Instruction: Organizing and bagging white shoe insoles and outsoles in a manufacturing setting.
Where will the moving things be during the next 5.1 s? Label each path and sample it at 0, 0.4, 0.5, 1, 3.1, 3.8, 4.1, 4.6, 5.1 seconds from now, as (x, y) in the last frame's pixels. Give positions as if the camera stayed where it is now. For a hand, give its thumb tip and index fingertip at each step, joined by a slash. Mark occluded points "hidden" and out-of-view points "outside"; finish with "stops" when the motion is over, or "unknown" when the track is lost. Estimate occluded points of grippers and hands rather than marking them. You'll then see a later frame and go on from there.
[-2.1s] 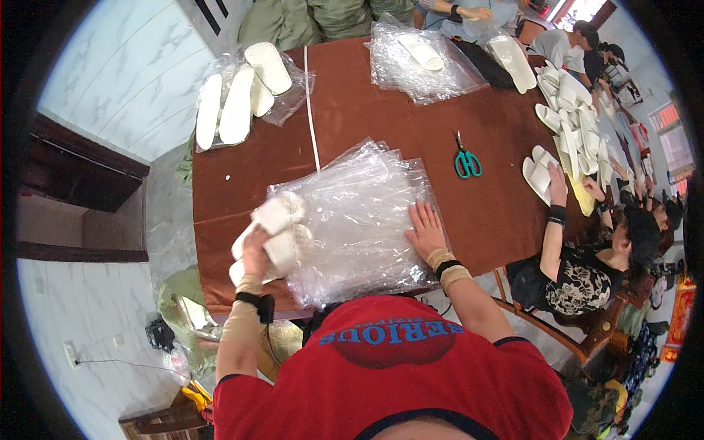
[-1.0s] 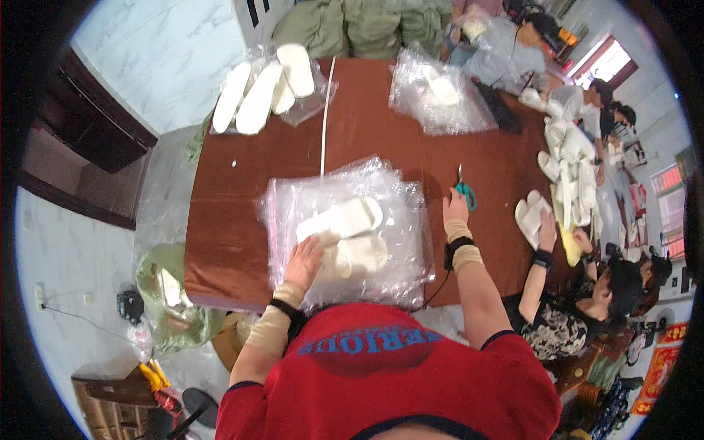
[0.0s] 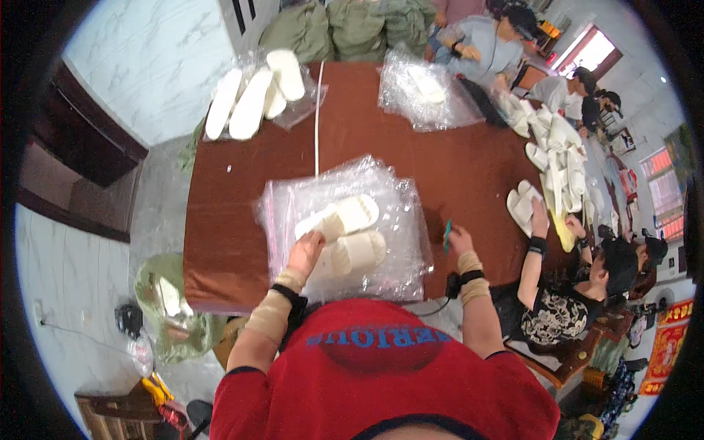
pair of small white slippers: (343, 235) (343, 235) (343, 235) (343, 235) (350, 213) (458, 173) stops
teal-handled scissors: (448, 234) (373, 254) (365, 251) (421, 217) (438, 229) stops
pair of white slippers: (239, 103) (239, 103) (239, 103) (239, 103) (239, 103) (239, 103) (239, 103) (231, 101) (193, 145)
left hand: (323, 242)/(321, 240) (323, 238)/(321, 236) (326, 238)/(324, 235) (258, 251)/(255, 246) (329, 249)/(323, 234) unknown
right hand: (446, 234)/(451, 222) (384, 264)/(378, 244) (373, 261)/(367, 243) (417, 226)/(421, 209) (363, 215)/(368, 208) (387, 198)/(385, 186) (394, 236)/(394, 223) (402, 278)/(406, 261) (380, 258)/(378, 229)

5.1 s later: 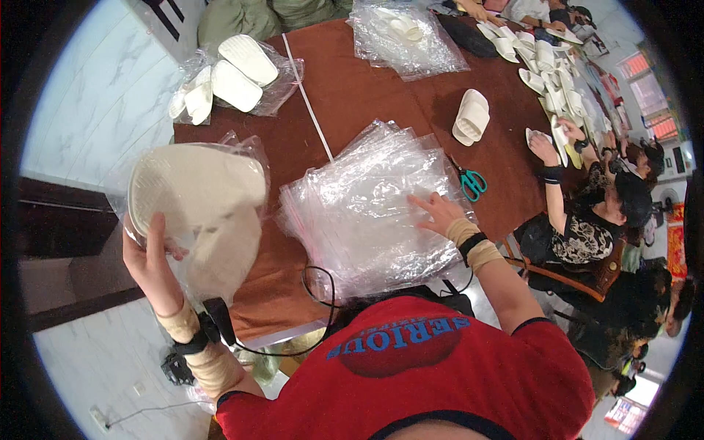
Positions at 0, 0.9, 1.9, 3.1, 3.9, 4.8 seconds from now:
pair of white slippers: (204, 214) (367, 212) (393, 217) (402, 205) (384, 221) (385, 208)
left hand: (161, 215)/(153, 202) (305, 230)/(288, 221) (327, 255)/(335, 253) (368, 214)/(378, 209) (369, 225)/(387, 214) (361, 226)/(359, 202)
right hand: (423, 226)/(412, 197) (420, 200)/(422, 199) (473, 215)/(476, 215) (423, 212)/(435, 189) (426, 212)/(437, 190) (429, 212)/(437, 190)

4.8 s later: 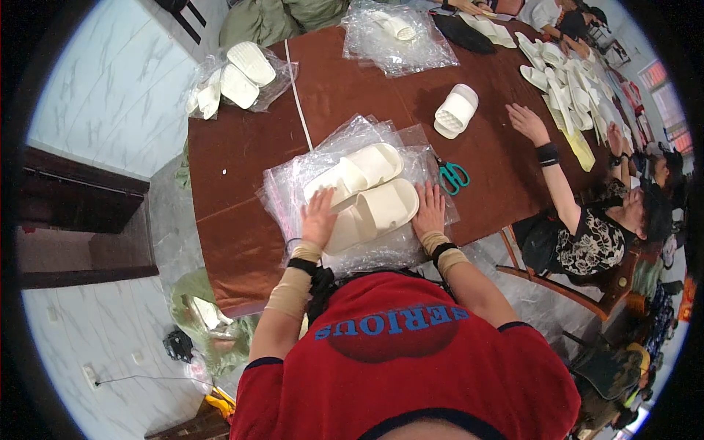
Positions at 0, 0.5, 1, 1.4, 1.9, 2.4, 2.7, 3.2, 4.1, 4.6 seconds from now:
pair of white slippers: (361, 196) (364, 199) (387, 172) (461, 96) (466, 104) stops
pair of white slippers: (246, 75) (246, 75) (246, 75) (246, 75) (246, 75) (256, 77) (248, 92) (357, 196) stops
left hand: (335, 212)/(333, 188) (320, 226)/(310, 204) (322, 229)/(311, 206) (321, 231)/(312, 210) (247, 119)/(250, 122) (259, 91)/(257, 93) (248, 123)/(246, 117) (330, 257)/(331, 241) (308, 237)/(287, 222) (293, 228)/(296, 216)
right hand: (412, 205)/(420, 182) (397, 195)/(377, 179) (412, 170)/(400, 164) (408, 147)/(396, 130) (401, 219)/(382, 188) (399, 223)/(382, 193) (393, 215)/(377, 188) (413, 188)/(406, 182) (416, 200)/(411, 178) (410, 201)/(411, 178)

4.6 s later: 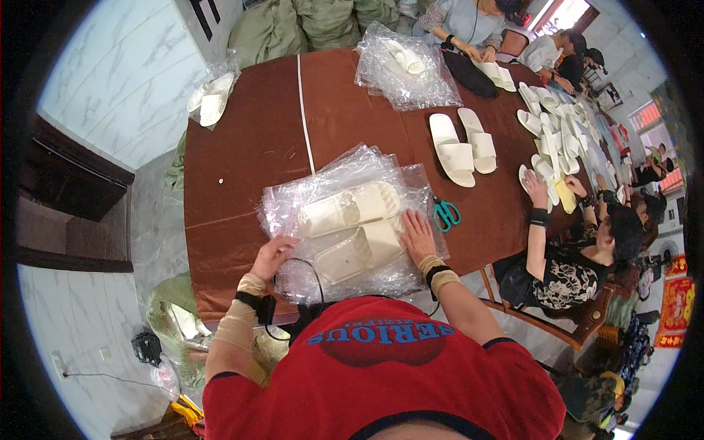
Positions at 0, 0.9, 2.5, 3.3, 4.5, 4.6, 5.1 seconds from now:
pair of white slippers: (354, 229) (297, 237) (355, 230) (350, 212) (353, 231) stops
left hand: (291, 249)/(295, 238) (297, 245)/(300, 231) (348, 239)/(351, 223) (327, 218)/(334, 201) (338, 224)/(338, 225) (338, 224)/(339, 225) (332, 233)/(333, 234)

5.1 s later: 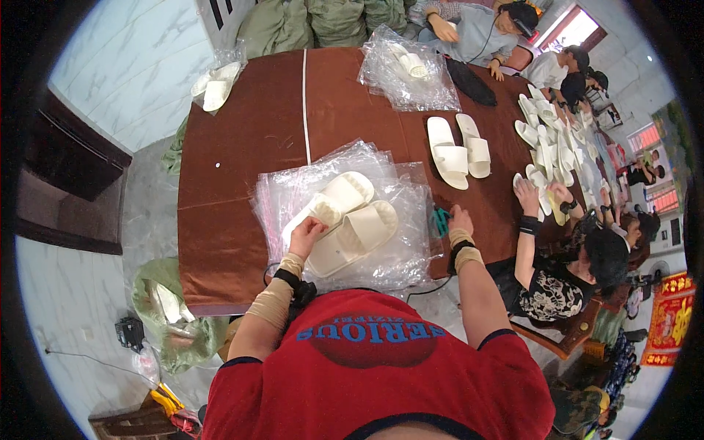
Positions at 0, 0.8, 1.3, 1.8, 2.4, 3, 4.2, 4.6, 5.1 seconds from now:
teal-handled scissors: (439, 219) (452, 230) (384, 225) (359, 228) (438, 227) stops
pair of white slippers: (344, 223) (344, 223) (344, 223) (344, 223) (344, 223) (333, 224) (316, 221) (331, 195) (452, 150)
left hand: (320, 224)/(321, 225) (323, 215)/(324, 217) (329, 209)/(327, 209) (328, 210)/(327, 208) (200, 326)/(202, 325) (260, 248)/(256, 236) (292, 227)/(285, 222) (309, 264)/(303, 237) (302, 275)/(316, 257)
right hand: (449, 217)/(451, 209) (449, 237)/(459, 223) (395, 235)/(386, 211) (370, 231)/(359, 213) (439, 218)/(444, 207) (362, 235)/(349, 231) (324, 245)/(330, 240) (349, 214)/(355, 207) (376, 230)/(369, 207)

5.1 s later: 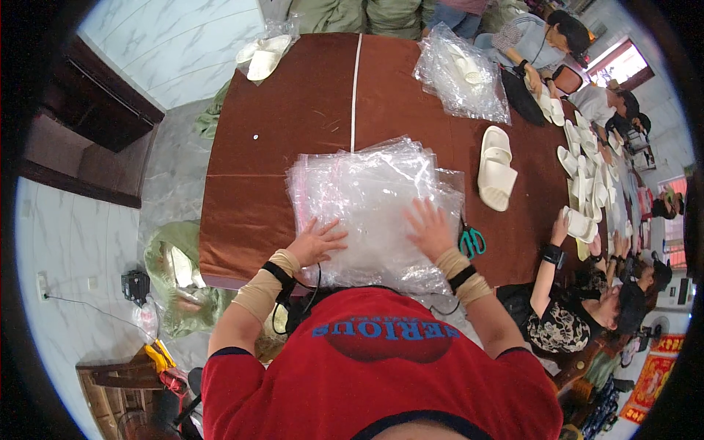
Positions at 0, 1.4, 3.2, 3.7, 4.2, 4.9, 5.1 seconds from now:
bagged pair of white slippers: (264, 56) (269, 53) (384, 202) (349, 210) stops
bundle of bagged white slippers: hidden hidden (178, 270) (178, 270) (191, 259) (181, 271) (165, 264)
left hand: (328, 262)/(345, 246) (260, 80)/(258, 88) (218, 370)/(220, 362) (199, 315)/(203, 313) (199, 277)/(210, 279) (187, 286)/(192, 284) (194, 307)/(189, 298)
right hand: (411, 232)/(409, 207) (407, 239)/(413, 215) (437, 204)/(427, 195) (263, 210)/(255, 200) (193, 248)/(202, 241) (184, 251)/(186, 242) (170, 254)/(168, 241)

